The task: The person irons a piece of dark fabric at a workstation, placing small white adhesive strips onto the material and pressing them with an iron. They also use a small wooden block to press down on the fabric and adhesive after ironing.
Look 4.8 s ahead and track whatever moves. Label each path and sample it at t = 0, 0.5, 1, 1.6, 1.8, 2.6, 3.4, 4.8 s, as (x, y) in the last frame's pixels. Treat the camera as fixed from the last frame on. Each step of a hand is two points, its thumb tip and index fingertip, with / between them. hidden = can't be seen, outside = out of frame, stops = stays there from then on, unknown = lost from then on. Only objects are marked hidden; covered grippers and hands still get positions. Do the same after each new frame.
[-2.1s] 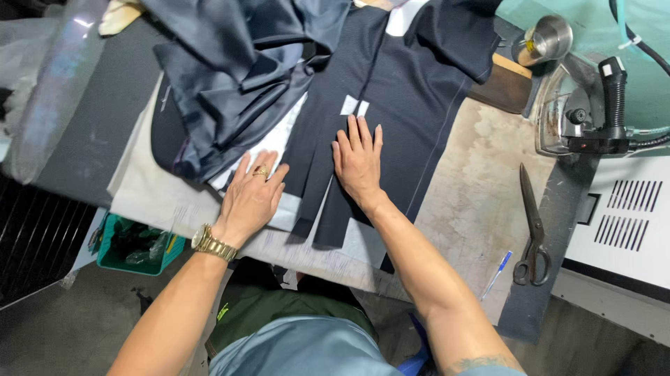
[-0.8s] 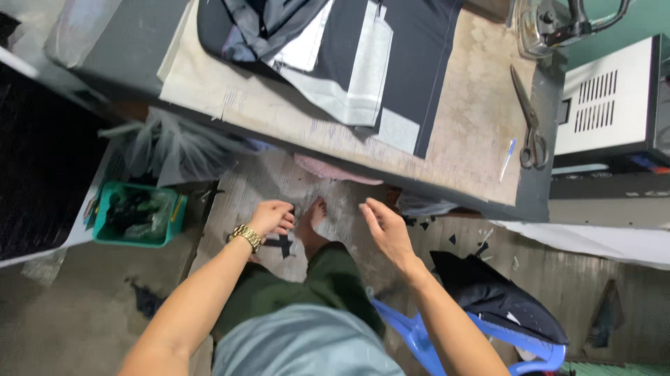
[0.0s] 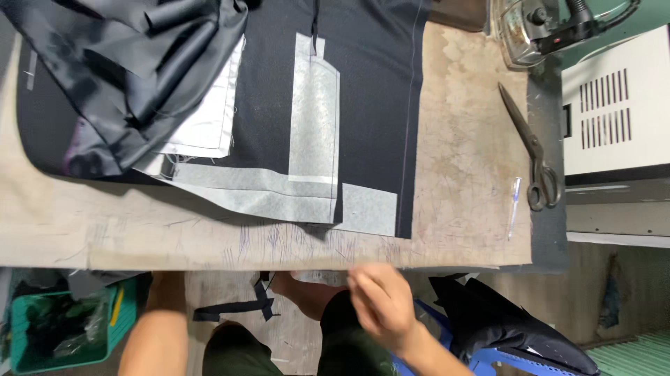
dark jacket with satin lining: (241, 94) (249, 66) (315, 21) (316, 25) (305, 14) (301, 27) (313, 26) (321, 26)
left hand: (205, 256)/(205, 263) outside (342, 196)/(334, 213) (368, 218)/(381, 224) (403, 41)/(414, 15) (333, 37)/outside (333, 109)/(317, 72) (312, 136)/(309, 107)
right hand: (358, 284)/(359, 273) (328, 203)/(320, 195) (460, 194)/(426, 186) (445, 138)/(441, 127) (389, 42)/(387, 22) (423, 30)/(423, 18) (409, 99)/(411, 82) (435, 117)/(437, 110)

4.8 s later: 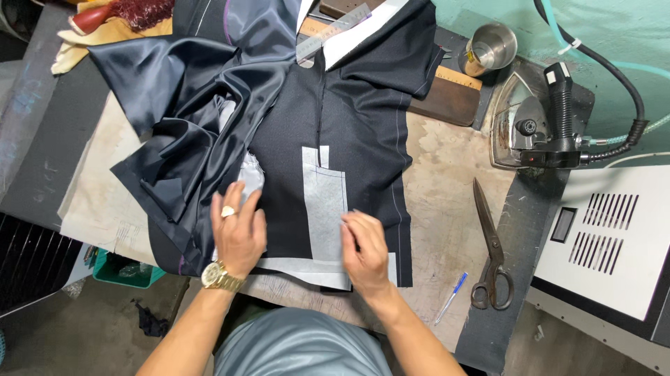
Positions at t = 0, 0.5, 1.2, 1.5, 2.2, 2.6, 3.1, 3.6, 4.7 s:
dark jacket with satin lining: (277, 136) (279, 132) (281, 117) (269, 114) (260, 114) (264, 117) (267, 115) (265, 108) (277, 110)
dark wooden pressing block: (444, 101) (444, 101) (433, 115) (398, 172) stops
left hand: (260, 210)/(260, 191) (289, 177)/(287, 149) (263, 193)/(263, 173) (289, 184)/(296, 165) (268, 192)/(264, 156) (227, 158)/(236, 143) (280, 191)/(280, 149) (277, 189)/(279, 150) (275, 170)/(282, 151)
right hand: (341, 226)/(341, 221) (350, 177)/(355, 161) (415, 133)/(436, 102) (380, 171)/(404, 157) (252, 196)/(254, 184) (224, 200)/(238, 180) (324, 184)/(344, 175) (320, 197)/(345, 196) (306, 187)/(308, 185)

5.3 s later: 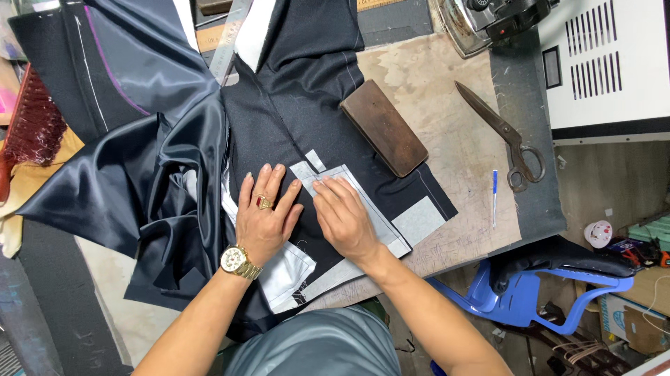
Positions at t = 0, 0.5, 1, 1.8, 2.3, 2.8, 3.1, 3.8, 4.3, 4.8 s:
left hand: (301, 205)/(301, 181) (308, 199)/(323, 150) (307, 182)/(309, 177) (300, 205)/(308, 191) (301, 187)/(317, 173) (301, 185)/(310, 174) (300, 186)/(309, 175) (300, 186)/(308, 171) (303, 202)/(308, 187) (303, 202)/(307, 188)
right hand: (312, 201)/(311, 194) (316, 211)/(324, 197) (319, 178)/(336, 158) (324, 177)/(332, 162) (320, 173)/(332, 161) (311, 199)/(310, 195) (307, 200)/(309, 192) (303, 201)/(312, 190) (313, 198)/(315, 195) (340, 183)/(357, 171)

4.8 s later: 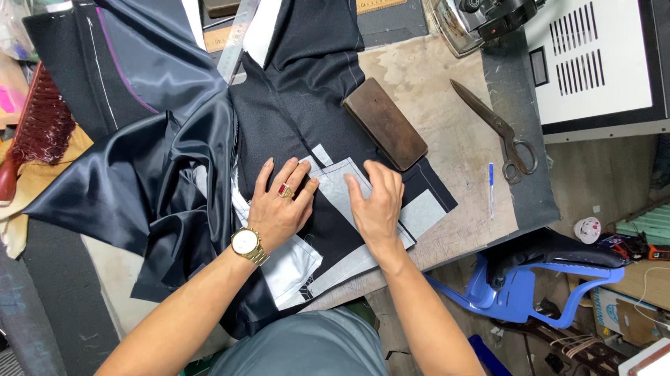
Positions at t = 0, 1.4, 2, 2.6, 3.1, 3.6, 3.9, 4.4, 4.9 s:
left hand: (312, 195)/(317, 181) (315, 179)/(315, 175) (311, 186)/(317, 176) (312, 188)/(317, 178) (311, 187)/(316, 178) (299, 183)/(311, 173) (306, 178)/(318, 173) (308, 178)/(318, 169) (315, 187)/(318, 174)
right hand: (348, 176)/(363, 164) (328, 170)/(336, 165) (328, 168)/(336, 165) (324, 172)/(333, 168) (335, 181)/(327, 176) (297, 217)/(321, 188) (329, 192)/(325, 188) (327, 172)/(340, 164) (330, 170)/(348, 157)

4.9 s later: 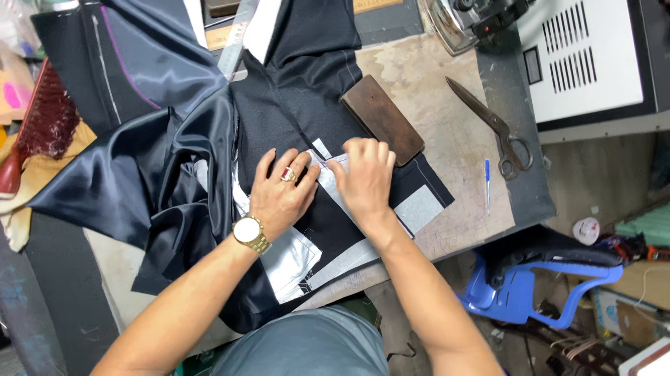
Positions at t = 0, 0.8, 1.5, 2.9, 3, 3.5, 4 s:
dark jacket with satin lining: (239, 151) (250, 153) stops
left hand: (314, 180)/(317, 167) (306, 171)/(308, 158) (312, 156)/(316, 138) (295, 132)/(288, 111) (293, 132)/(285, 109) (316, 156)/(283, 112) (318, 156)/(282, 109)
right hand: (329, 164)/(346, 150) (330, 188)/(324, 181) (327, 184)/(326, 183) (323, 193)/(324, 185) (324, 193)/(324, 185) (330, 198)/(328, 187) (347, 210)/(337, 199)

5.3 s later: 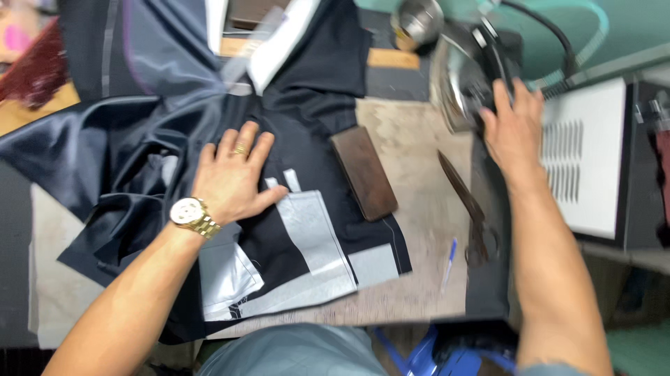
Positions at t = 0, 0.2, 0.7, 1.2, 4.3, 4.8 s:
dark jacket with satin lining: (225, 167) (225, 167) (215, 169) (211, 171) (217, 185) (217, 185)
steam iron with black handle: (473, 81) (476, 86) (445, 198) (302, 231) (301, 188) (307, 188)
left hand: (284, 193)/(269, 136) (283, 194)/(266, 138) (260, 170)/(267, 137) (254, 166)/(268, 140) unknown
right hand: (483, 111)/(497, 83) (475, 73)/(510, 34) (472, 146)/(476, 169) (292, 213)/(323, 212) (284, 147)/(309, 158) (279, 146)/(300, 144)

